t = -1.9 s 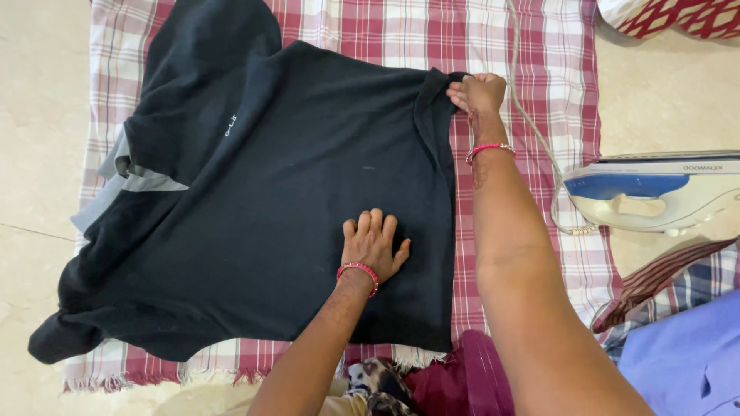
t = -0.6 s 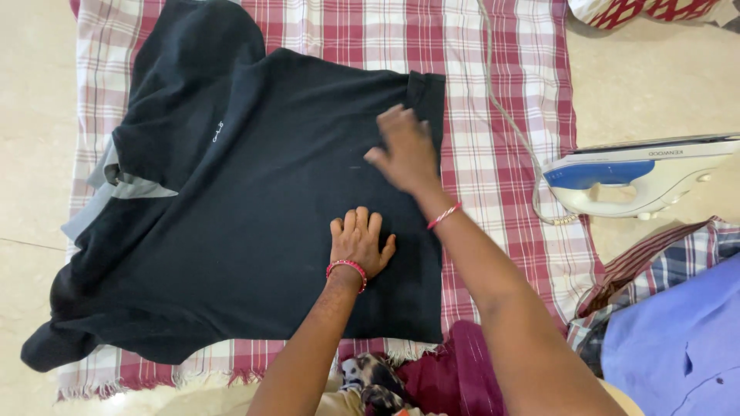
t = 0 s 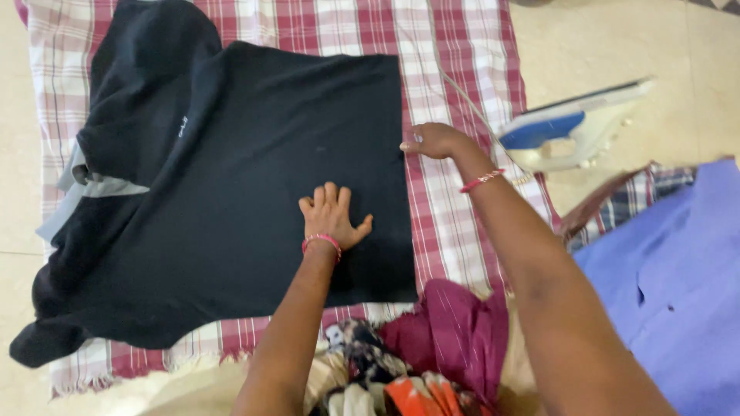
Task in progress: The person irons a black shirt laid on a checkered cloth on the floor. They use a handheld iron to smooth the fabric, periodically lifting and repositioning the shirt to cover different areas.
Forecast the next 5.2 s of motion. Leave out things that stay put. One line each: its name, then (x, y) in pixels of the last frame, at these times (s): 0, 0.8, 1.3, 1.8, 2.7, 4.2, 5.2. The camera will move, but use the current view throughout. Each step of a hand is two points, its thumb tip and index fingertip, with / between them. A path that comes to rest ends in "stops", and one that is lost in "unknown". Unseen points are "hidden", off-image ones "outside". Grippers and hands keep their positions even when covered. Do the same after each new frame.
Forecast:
white and blue iron: (567, 129) (560, 119) (527, 130) (435, 304) (388, 292) (399, 230) (372, 257)
left hand: (369, 222)/(343, 198) (393, 267)/(378, 224) (394, 322)/(380, 288) outside/(438, 388) outside/(443, 405) (370, 244)/(369, 208) (323, 249)/(306, 216)
right hand: (401, 149)/(412, 130) (537, 144)/(554, 137) (538, 136)/(554, 131) (456, 254)/(466, 244) (397, 242)/(395, 225) (459, 167)/(473, 136) (395, 243)/(399, 210)

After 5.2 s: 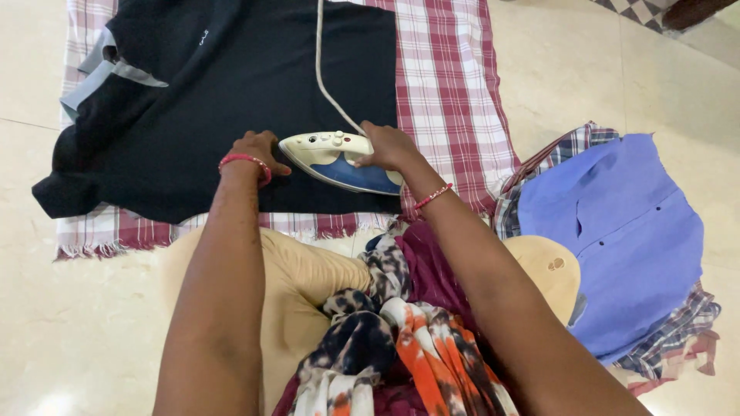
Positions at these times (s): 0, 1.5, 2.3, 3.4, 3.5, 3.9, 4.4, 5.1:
white and blue iron: (339, 162) (329, 172) (363, 170) (368, 142) (370, 137) (396, 119) (396, 131) (392, 84)
left hand: (287, 171)/(274, 139) (254, 161)/(264, 148) (320, 154)/(314, 129) (330, 162)/(321, 146) (336, 167)/(323, 161) (337, 162)/(321, 155) (329, 153)/(319, 127) (331, 181)/(308, 109)
right hand: (357, 169)/(364, 141) (342, 175)/(354, 147) (373, 169)/(389, 151) (376, 152)/(389, 118) (381, 143)/(394, 111) (405, 121)/(426, 92) (406, 133)/(425, 104) (403, 81)/(422, 52)

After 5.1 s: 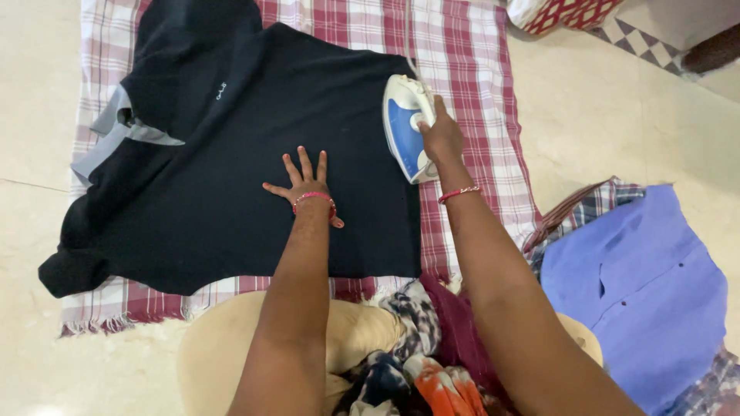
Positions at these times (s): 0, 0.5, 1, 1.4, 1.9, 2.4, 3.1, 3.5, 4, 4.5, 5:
white and blue iron: (408, 127) (413, 104) (404, 101) (385, 113) (385, 102) (373, 130) (332, 163) (327, 206) (323, 242) (319, 238) (289, 195)
left hand: (344, 230)/(322, 153) (347, 232)/(322, 153) (348, 232)/(321, 154) (348, 232)/(321, 153) (347, 230)/(321, 152) (340, 223)/(312, 155) (239, 184)/(214, 165) (235, 182)/(209, 166) (237, 184)/(210, 166) (232, 184)/(208, 167) (217, 180)/(204, 159)
right hand: (420, 125)/(440, 96) (424, 99)/(444, 71) (416, 104)/(428, 67) (404, 115)/(405, 77) (396, 102)/(406, 64) (390, 140)/(391, 94) (357, 176)/(344, 130) (359, 214)/(336, 176) (367, 246)/(335, 220) (352, 245)/(330, 212) (311, 205)/(302, 165)

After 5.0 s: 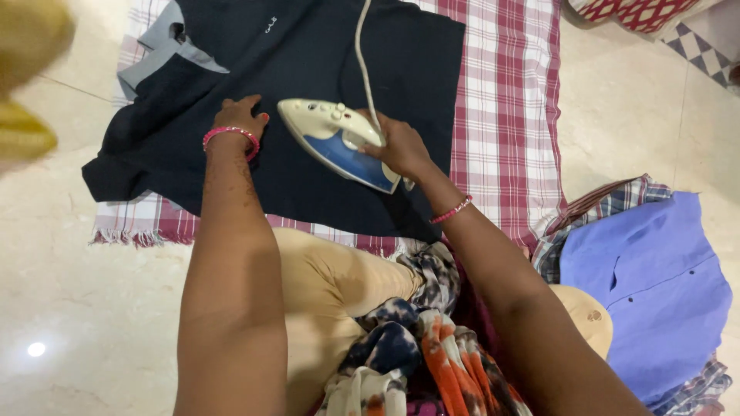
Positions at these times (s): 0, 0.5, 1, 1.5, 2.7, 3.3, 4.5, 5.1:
white and blue iron: (339, 140) (339, 99) (372, 94) (401, 113) (424, 198) (439, 181) (424, 196) (445, 149)
left hand: (265, 117)/(254, 95) (278, 136)/(255, 101) (284, 149)/(253, 96) (287, 147)/(257, 101) (358, 213)/(347, 163) (361, 206)/(349, 160) (353, 156)/(341, 129) (381, 169)/(368, 125)
right hand: (359, 153)/(357, 112) (353, 104)/(365, 68) (383, 98)/(397, 70) (410, 117)/(430, 87) (434, 206)/(450, 177) (448, 181)/(468, 158) (460, 207)/(442, 173) (461, 164)/(478, 136)

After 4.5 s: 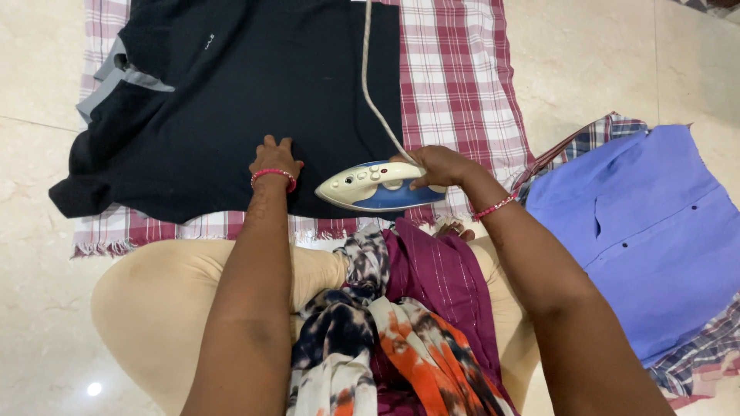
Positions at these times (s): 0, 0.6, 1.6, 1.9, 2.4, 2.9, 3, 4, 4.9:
white and blue iron: (377, 187) (390, 138) (382, 125) (392, 117) (397, 133) (382, 128) (387, 122) (377, 149) (401, 77)
left hand: (302, 162)/(288, 139) (334, 170)/(313, 130) (357, 194)/(325, 129) (356, 195)/(326, 130) unknown
right hand: (414, 191)/(391, 161) (408, 149)/(420, 118) (396, 138)/(407, 101) (402, 126)/(417, 99) (398, 137)/(410, 125) (388, 134)/(402, 114) (393, 126)/(407, 106) (390, 157)/(394, 126) (408, 73)/(424, 52)

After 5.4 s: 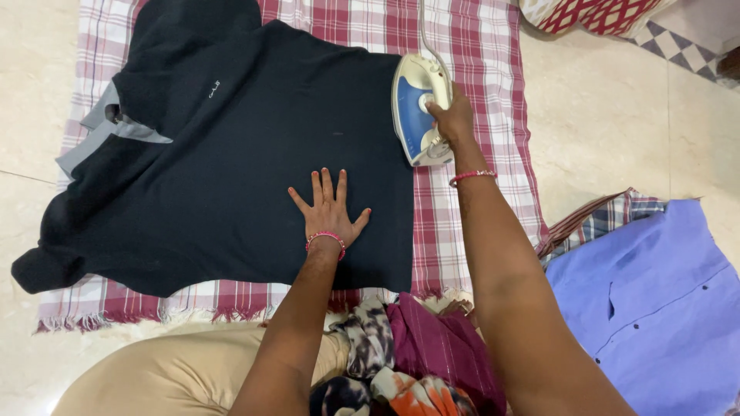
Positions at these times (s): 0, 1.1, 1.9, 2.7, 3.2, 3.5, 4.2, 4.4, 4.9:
white and blue iron: (422, 110) (469, 185) (530, 154) (537, 160) (539, 161) (536, 161) (545, 160) stops
right hand: (426, 106)/(444, 83) (473, 183)/(474, 175) (517, 176)/(524, 167) (515, 188)/(525, 176) (515, 191)/(524, 180) (517, 191)/(524, 185) (414, 226)/(425, 217) (401, 253)/(410, 221) (389, 260)/(409, 215)

